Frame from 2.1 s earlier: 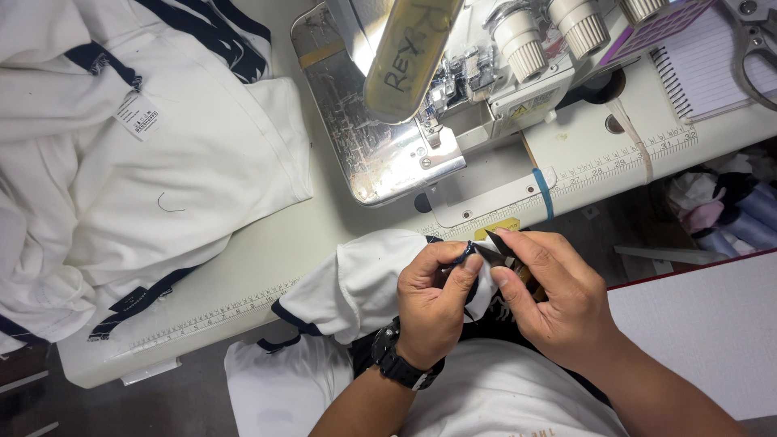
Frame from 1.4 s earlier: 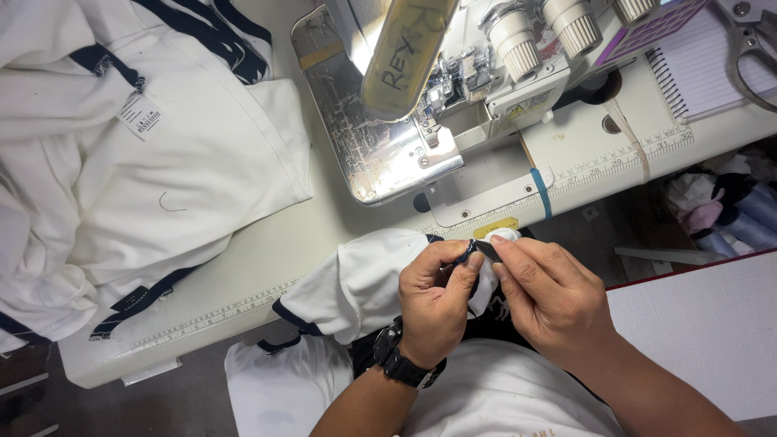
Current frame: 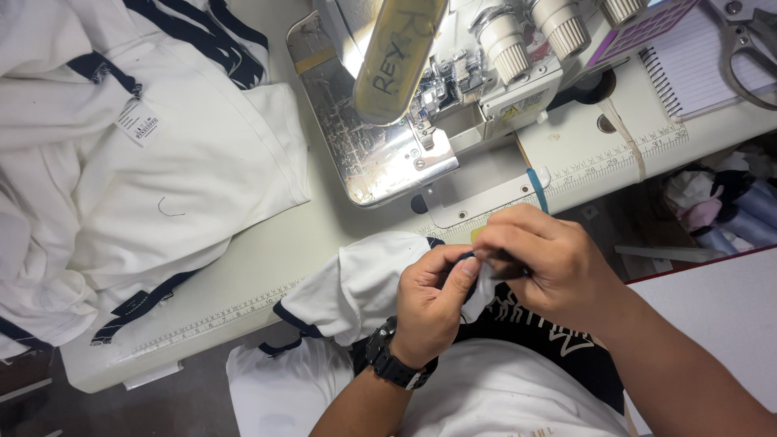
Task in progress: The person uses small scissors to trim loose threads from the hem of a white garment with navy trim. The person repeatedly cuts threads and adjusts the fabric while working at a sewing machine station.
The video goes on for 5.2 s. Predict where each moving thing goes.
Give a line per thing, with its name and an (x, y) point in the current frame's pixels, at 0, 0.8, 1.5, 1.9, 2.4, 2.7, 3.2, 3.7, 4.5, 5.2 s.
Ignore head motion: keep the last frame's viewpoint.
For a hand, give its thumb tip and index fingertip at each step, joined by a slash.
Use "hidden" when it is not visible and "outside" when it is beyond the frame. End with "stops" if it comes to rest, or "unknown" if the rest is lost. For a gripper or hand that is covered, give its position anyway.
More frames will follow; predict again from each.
small black thread snips: (516, 262) (515, 291) (530, 242) (563, 261) (529, 269) (536, 269) (559, 312) (548, 313) (527, 278) (520, 284)
white shirt with navy trim: (382, 285) (380, 284) (382, 286) (378, 286) (372, 295) (371, 300) (436, 333) (438, 326) (451, 328) (440, 322)
left hand: (473, 262)/(480, 253) (465, 279)/(461, 276) (477, 284)/(488, 275) (466, 264)/(456, 231) (477, 280)/(468, 258) (461, 271)/(471, 268) (447, 305)/(451, 324) (444, 302)/(447, 320) (443, 303)/(448, 318) (444, 305)/(456, 312)
right hand: (515, 257)/(481, 249) (492, 286)/(487, 289) (500, 229)/(515, 245) (505, 275)/(527, 271) (489, 269)/(476, 266) (502, 273)/(486, 278) (504, 341)/(495, 345) (498, 339)/(510, 354) (492, 272)/(491, 289) (481, 293)/(470, 291)

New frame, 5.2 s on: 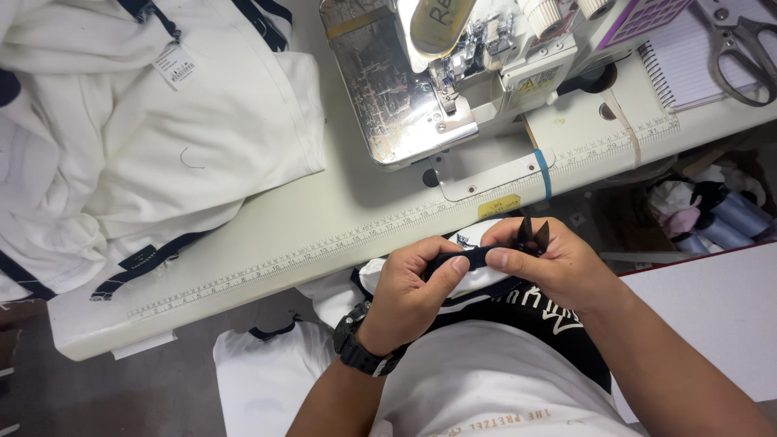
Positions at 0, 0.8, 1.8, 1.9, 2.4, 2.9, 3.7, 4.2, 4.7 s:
small black thread snips: (532, 244) (527, 243) (560, 239) (552, 238) (542, 223) (542, 228) (536, 168) (545, 155) (551, 188)
white shirt with navy trim: (455, 277) (433, 285) (412, 321) (417, 317) (440, 304) (428, 299) (470, 227) (479, 225) (487, 221)
left hand: (462, 257)/(472, 266) (456, 253)/(462, 273) (452, 262)/(457, 261) (454, 259)/(459, 249) (450, 235)/(463, 250) (456, 257)/(452, 244) (502, 207)/(472, 177) (494, 192)/(505, 177) (496, 204)/(512, 161)
right hand: (494, 252)/(483, 252) (489, 244)/(469, 250) (486, 252)/(509, 268) (483, 251)/(480, 256) (495, 232)/(483, 235) (488, 245)/(481, 235) (487, 183)/(497, 178) (505, 160)/(506, 168) (534, 195)/(513, 188)

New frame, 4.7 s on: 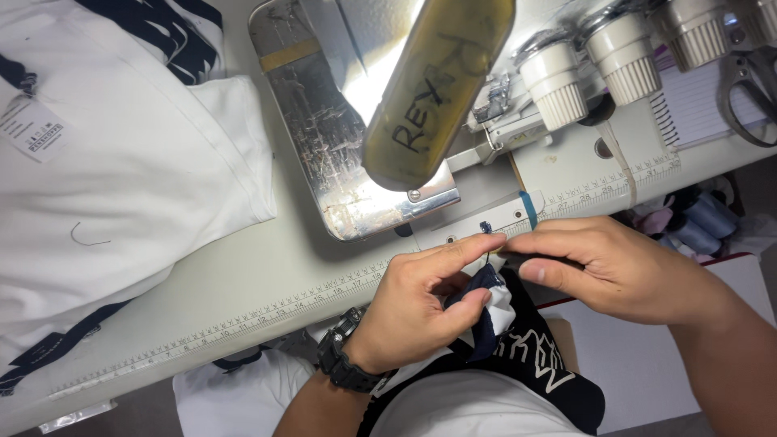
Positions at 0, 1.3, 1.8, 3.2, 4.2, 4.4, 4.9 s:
small black thread snips: (546, 259) (590, 244) (506, 262) (504, 307) (500, 316) stops
white shirt with navy trim: (474, 316) (468, 301) (446, 329) (434, 323) stops
left hand: (483, 290)/(503, 240) (468, 251)/(469, 195) (457, 280)/(464, 276) (449, 307)/(446, 305) (453, 314)/(453, 313) stops
right hand: (527, 270)/(500, 250) (541, 264)/(544, 249) (475, 263)/(477, 285) (490, 323)/(484, 272) (485, 323)/(482, 282) stops

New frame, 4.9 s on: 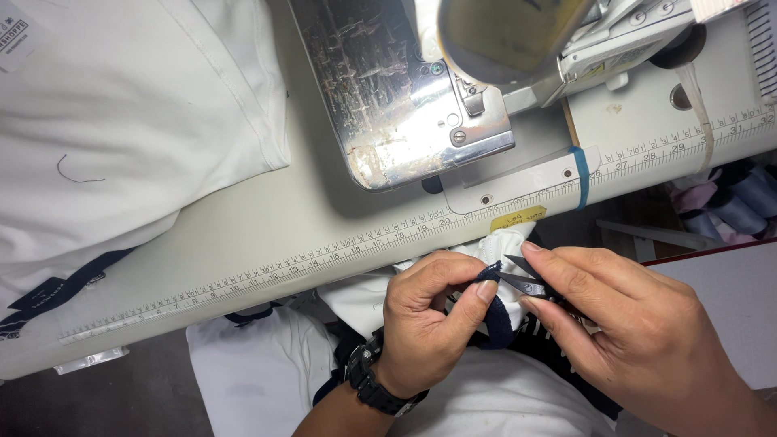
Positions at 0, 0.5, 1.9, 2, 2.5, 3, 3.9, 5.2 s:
left hand: (489, 283)/(488, 281) (477, 280)/(484, 280) (479, 278)/(486, 292) (480, 279)/(485, 292) (481, 280)/(488, 290) (473, 270)/(477, 286) (485, 287)/(487, 301) (487, 292)/(492, 303)
right hand: (529, 299)/(526, 251) (512, 293)/(514, 253) (521, 296)/(527, 254) (521, 296)/(527, 256) (520, 296)/(524, 258) (509, 289)/(512, 252) (524, 299)/(528, 261) (525, 302)/(527, 259)

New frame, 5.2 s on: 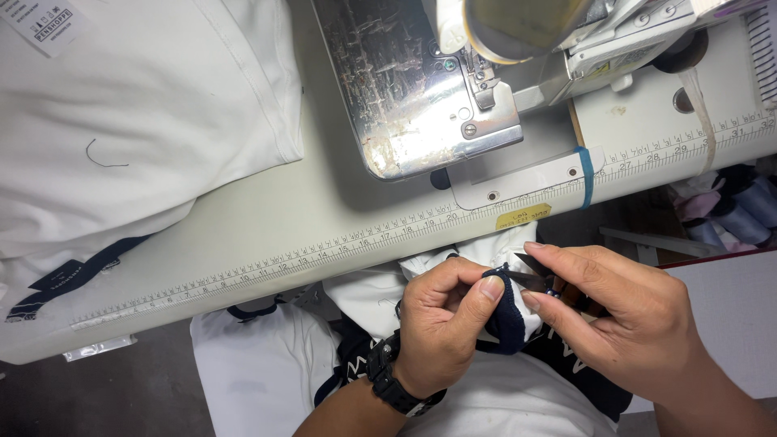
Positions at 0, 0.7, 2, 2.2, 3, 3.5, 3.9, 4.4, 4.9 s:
small black thread snips: (554, 285) (540, 281) (540, 283) (536, 282) (541, 280) (534, 281) (538, 277) (539, 283) (589, 282)
left hand: (493, 282)/(497, 293) (491, 273)/(496, 278) (494, 272)/(499, 271) (492, 267)/(494, 270) (493, 269)/(495, 267) (490, 266)/(492, 271) (492, 268)/(493, 269) (492, 269)/(498, 270) (504, 273)/(500, 267)
right hand: (529, 293)/(532, 251) (516, 292)/(520, 250) (513, 287)/(524, 270) (510, 281)/(522, 267) (511, 283)/(518, 265) (506, 277)/(516, 265) (512, 283)/(517, 266) (511, 284)/(521, 271) (550, 270)/(545, 272)

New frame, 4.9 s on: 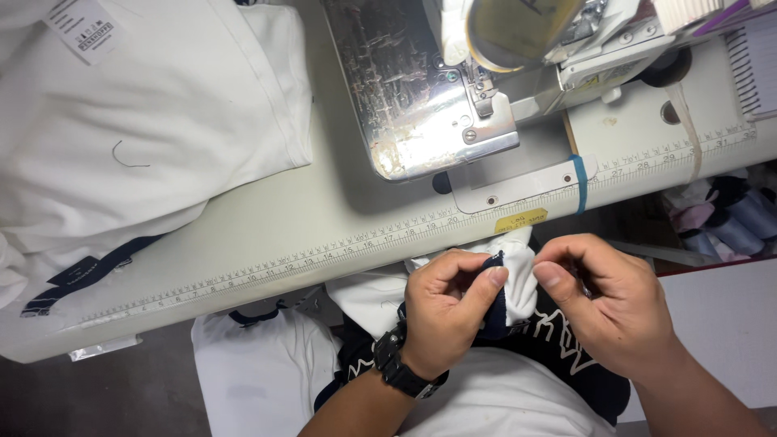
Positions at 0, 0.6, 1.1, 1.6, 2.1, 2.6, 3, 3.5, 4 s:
small black thread snips: (580, 279) (561, 288) (578, 246) (543, 274) (573, 222) (548, 278) (574, 201) (546, 287) (596, 196)
left hand: (500, 271)/(497, 266) (508, 289)/(509, 274) (502, 277)/(495, 267) (501, 276)/(499, 268) (497, 272)/(493, 267) (503, 278)/(498, 272) (490, 271)/(485, 263) (497, 271)/(494, 268) (497, 278)/(491, 278)
right hand: (544, 268)/(540, 271) (524, 282)/(537, 298) (537, 240)/(537, 245) (531, 272)/(528, 277) (542, 215)/(546, 219) (526, 269)/(529, 273) (546, 191)/(554, 199) (513, 265)/(510, 258) (566, 177)/(561, 190)

